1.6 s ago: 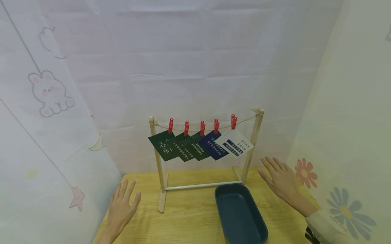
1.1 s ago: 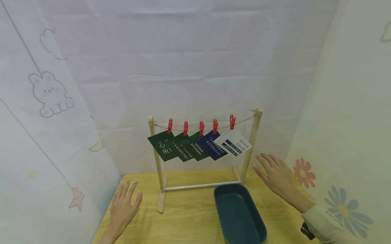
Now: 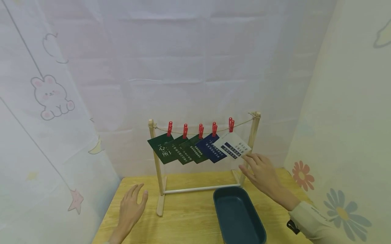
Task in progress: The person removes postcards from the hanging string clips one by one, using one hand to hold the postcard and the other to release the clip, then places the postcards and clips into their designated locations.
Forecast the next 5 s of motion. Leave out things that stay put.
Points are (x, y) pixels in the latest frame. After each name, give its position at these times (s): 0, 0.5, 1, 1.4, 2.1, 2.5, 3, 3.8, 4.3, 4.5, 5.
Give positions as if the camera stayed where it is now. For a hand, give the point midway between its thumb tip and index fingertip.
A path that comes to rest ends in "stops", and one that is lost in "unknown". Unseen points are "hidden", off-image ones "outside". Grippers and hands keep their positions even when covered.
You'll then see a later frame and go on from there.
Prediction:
left hand: (148, 189) (151, 189) (155, 188) (155, 189) (155, 189) (158, 187) (162, 183) (166, 178) (164, 174) (165, 173) (166, 166)
right hand: (246, 162) (238, 162) (231, 160) (226, 155) (214, 148) (208, 146) (201, 141) (186, 133) (174, 128) (171, 127) (170, 127)

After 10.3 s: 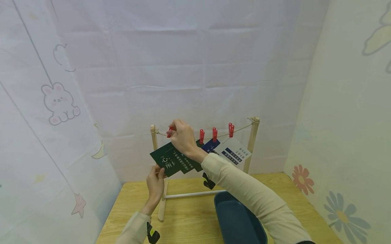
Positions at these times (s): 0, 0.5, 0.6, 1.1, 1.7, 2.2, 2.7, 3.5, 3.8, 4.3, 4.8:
green postcard with large characters: (167, 159) (166, 161) (166, 162) (167, 163) (168, 164) (167, 165) (168, 167) (166, 171) (165, 174) (169, 180) (172, 186)
red clothespin: (170, 132) (171, 136) (172, 139) (173, 145) (174, 154) (174, 160) (177, 165) (184, 175) (188, 177) (195, 182) (203, 186)
left hand: (166, 169) (165, 171) (165, 171) (165, 173) (165, 174) (165, 175) (165, 177) (163, 181) (163, 184) (166, 190) (168, 195)
right hand: (174, 130) (173, 137) (175, 140) (174, 146) (177, 156) (180, 162) (181, 165) (190, 175) (194, 178) (201, 183) (209, 187)

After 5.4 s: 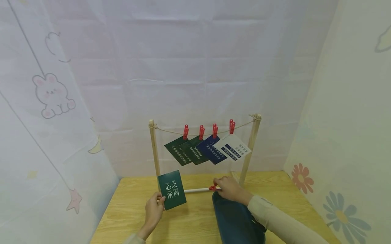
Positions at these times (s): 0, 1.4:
green postcard with large characters: (172, 190) (178, 210)
red clothespin: (214, 188) (223, 203)
left hand: (168, 199) (172, 217)
right hand: (220, 189) (231, 205)

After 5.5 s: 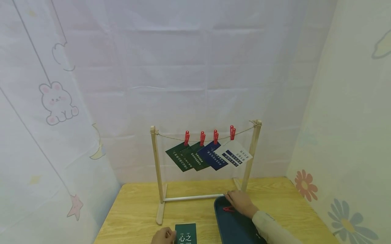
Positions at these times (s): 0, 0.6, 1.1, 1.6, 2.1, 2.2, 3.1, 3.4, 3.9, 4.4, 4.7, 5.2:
left hand: (178, 237) (179, 225) (180, 210) (183, 199) (182, 185) (182, 183) (183, 175) stops
right hand: (232, 199) (227, 193) (222, 187) (218, 180) (212, 169) (209, 165) (191, 138) (189, 135) (189, 135) (188, 135) (187, 137) (187, 138)

